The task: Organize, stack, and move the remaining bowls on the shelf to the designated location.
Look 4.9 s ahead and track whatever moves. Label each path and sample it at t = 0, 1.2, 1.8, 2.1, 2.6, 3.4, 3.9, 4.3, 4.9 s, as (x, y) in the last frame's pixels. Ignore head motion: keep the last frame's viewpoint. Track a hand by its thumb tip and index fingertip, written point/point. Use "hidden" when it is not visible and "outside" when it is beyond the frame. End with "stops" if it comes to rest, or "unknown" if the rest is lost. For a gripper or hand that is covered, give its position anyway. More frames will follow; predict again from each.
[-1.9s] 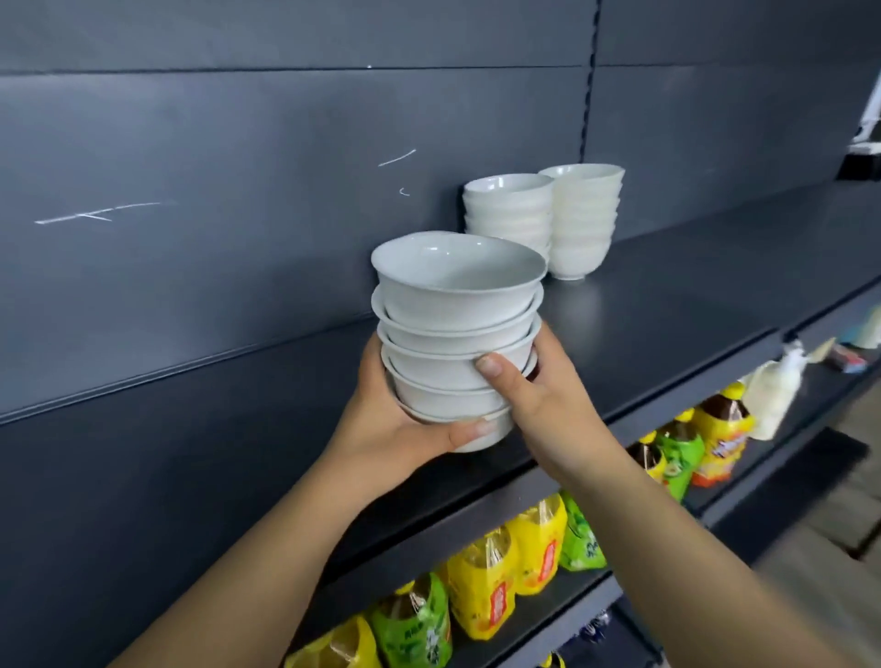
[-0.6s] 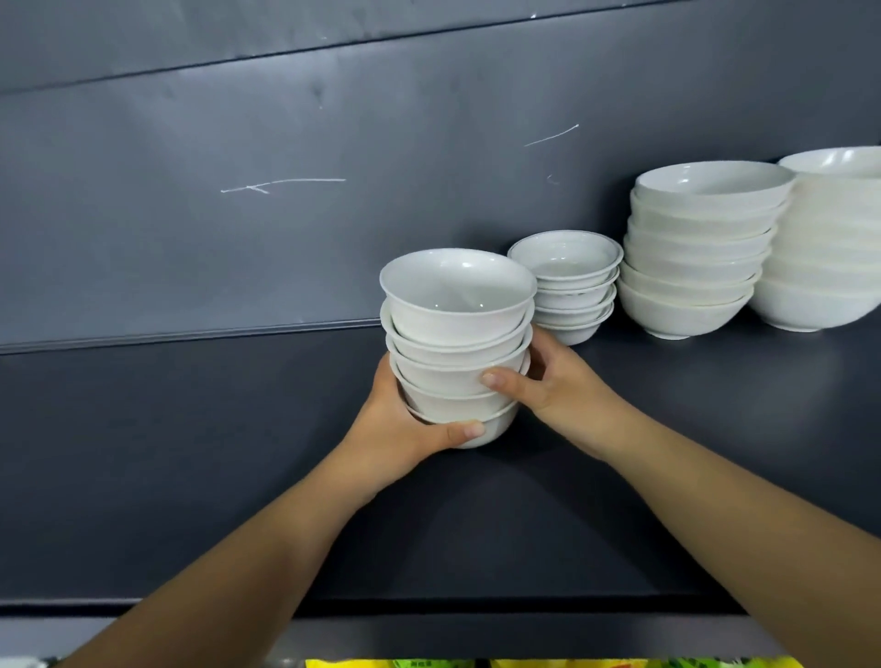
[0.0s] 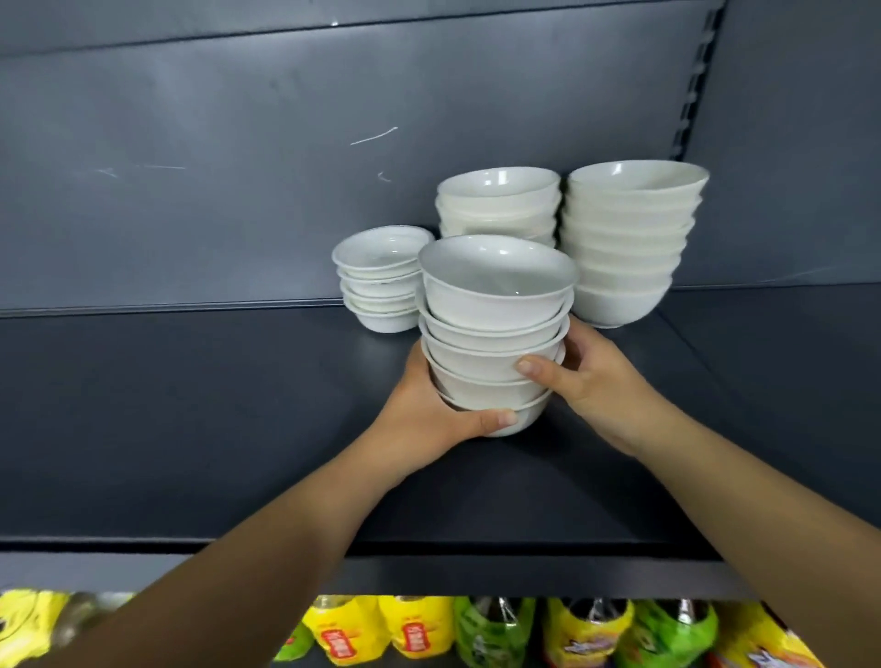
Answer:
stack of five white flared bowls: (496, 333) (676, 296) (679, 304) (681, 310) hidden hidden hidden hidden hidden
left hand: (523, 420)/(468, 325) (714, 385)/(638, 299) (703, 377)/(597, 311) (631, 436)/(588, 390) unknown
right hand: (495, 367)/(506, 307) (708, 330)/(665, 278) (676, 333)/(662, 277) (712, 356)/(707, 316) outside unknown

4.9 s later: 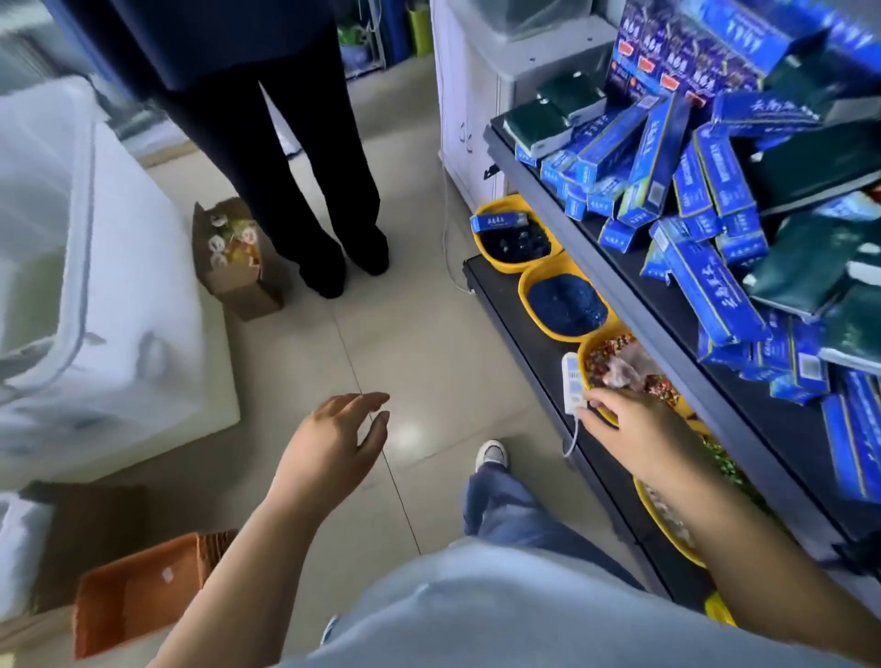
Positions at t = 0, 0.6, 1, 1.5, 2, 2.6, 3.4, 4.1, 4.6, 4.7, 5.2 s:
left hand: (385, 408)/(386, 392) (499, 85)/(495, 104) outside outside outside outside outside unknown
right hand: (576, 407)/(586, 398) (599, 127)/(613, 135) outside outside outside outside outside unknown

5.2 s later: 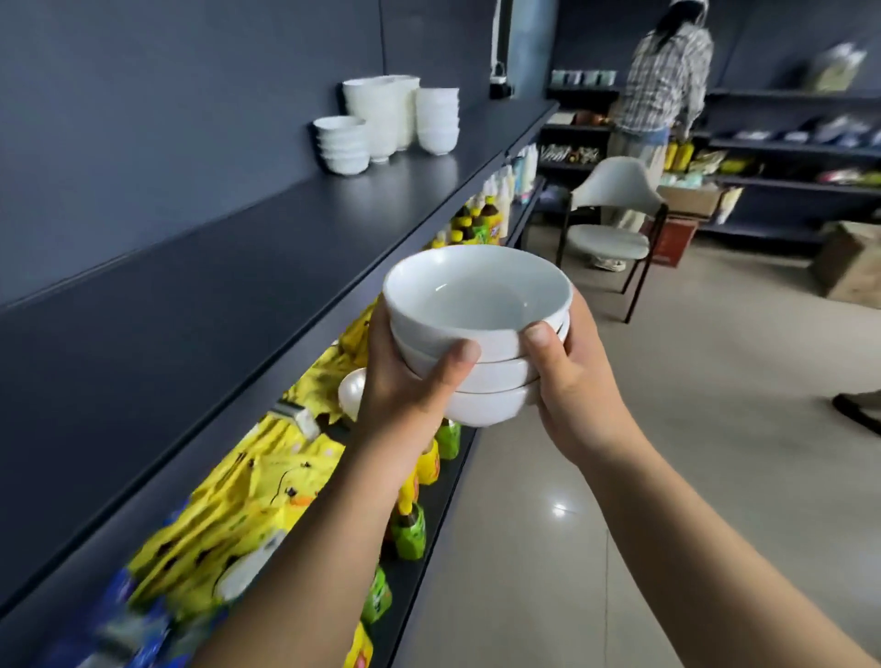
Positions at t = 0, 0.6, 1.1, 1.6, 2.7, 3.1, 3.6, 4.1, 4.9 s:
stack of three white round bowls: (478, 332) (530, 191) (538, 133) (499, 117) (442, 120) (436, 120) (436, 119) (443, 120) hidden
left hand: (481, 350)/(417, 276) (540, 184)/(499, 173) (549, 127)/(512, 126) (508, 115)/(471, 114) (447, 120)/(401, 120) (440, 120)/(399, 119) (439, 120)/(399, 119) (460, 151)/(445, 153) (822, 441)/(817, 465)
right hand: (511, 315)/(504, 277) (549, 174)/(538, 179) (551, 122)/(531, 131) (510, 109)/(488, 113) (444, 112)/(420, 120) (436, 113)/(413, 124) (436, 114)/(413, 124) (459, 142)/(447, 131) (665, 400)/(640, 411)

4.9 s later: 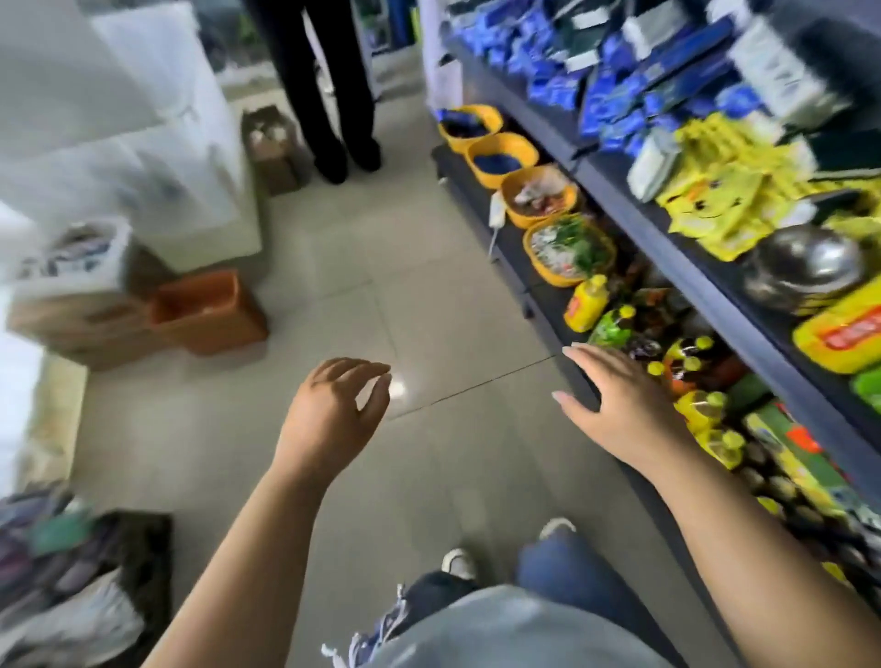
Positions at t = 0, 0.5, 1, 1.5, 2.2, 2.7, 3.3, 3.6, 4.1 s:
left hand: (389, 372)/(385, 376) (300, 293)/(305, 293) (306, 169)/(308, 174) (307, 50)/(311, 56) outside outside outside outside outside
right hand: (555, 392)/(568, 357) (426, 285)/(428, 265) (400, 163)/(405, 163) (381, 65)/(391, 69) outside outside outside outside outside

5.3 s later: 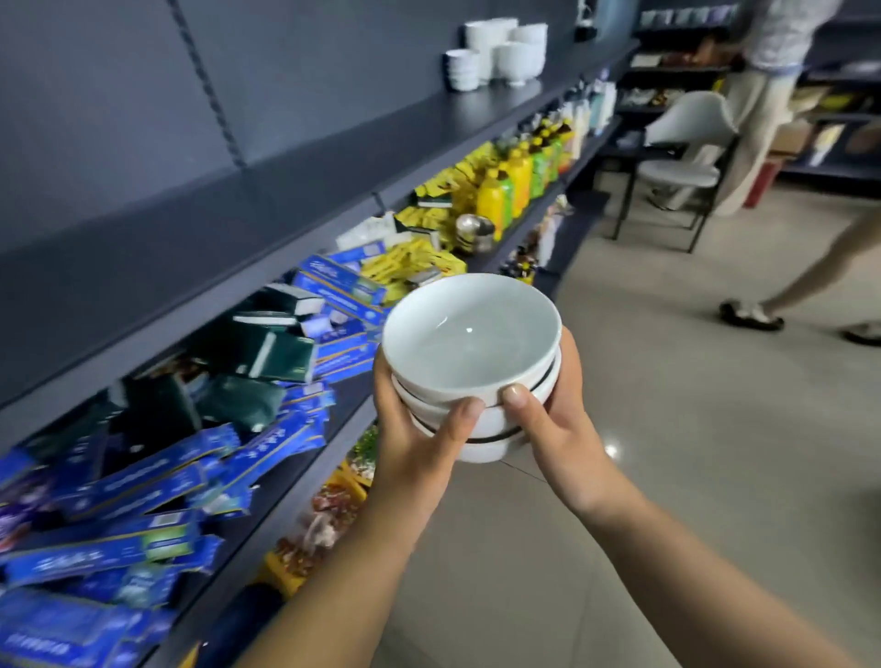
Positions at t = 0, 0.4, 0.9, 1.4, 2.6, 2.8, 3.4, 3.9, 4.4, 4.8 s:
stack of three white round bowls: (472, 364) (644, 351) (638, 242) (617, 161) (537, 54) (543, 46) (530, 45) (522, 52) (511, 50) (510, 47)
left hand: (493, 403)/(422, 325) (667, 368)/(595, 323) (646, 238)/(606, 235) (618, 155)/(591, 156) (546, 54)/(515, 48) (554, 47)/(521, 40) (535, 51)/(508, 45) (524, 71)/(494, 53) (520, 61)/(479, 54) (516, 60)/(483, 50)
right hand: (504, 375)/(522, 309) (681, 360)/(682, 328) (657, 238)/(668, 237) (629, 156)/(645, 165) (549, 47)/(536, 52) (555, 40)/(535, 45) (538, 40)/(520, 42) (534, 47)/(506, 57) (515, 47)/(495, 62) (518, 44)/(493, 66)

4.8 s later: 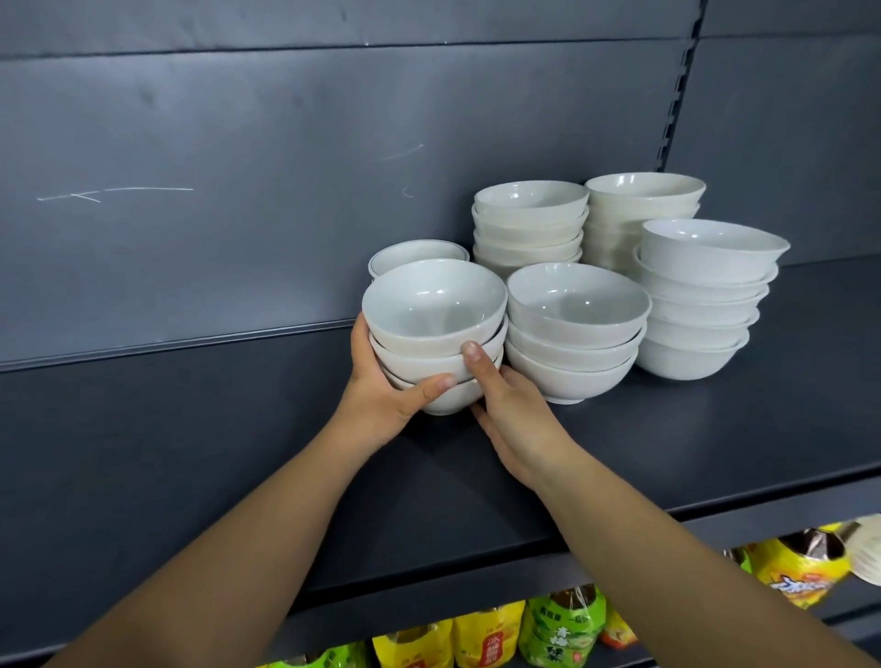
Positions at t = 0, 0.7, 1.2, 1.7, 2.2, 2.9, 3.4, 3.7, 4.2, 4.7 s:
stack of three white round bowls: (435, 333) (430, 335) (438, 390) hidden hidden hidden hidden hidden hidden hidden
left hand: (457, 380)/(389, 298) (455, 375)/(387, 301) outside/(261, 609) unknown
right hand: (463, 340)/(449, 337) (456, 337)/(456, 332) (418, 541)/(429, 459) unknown

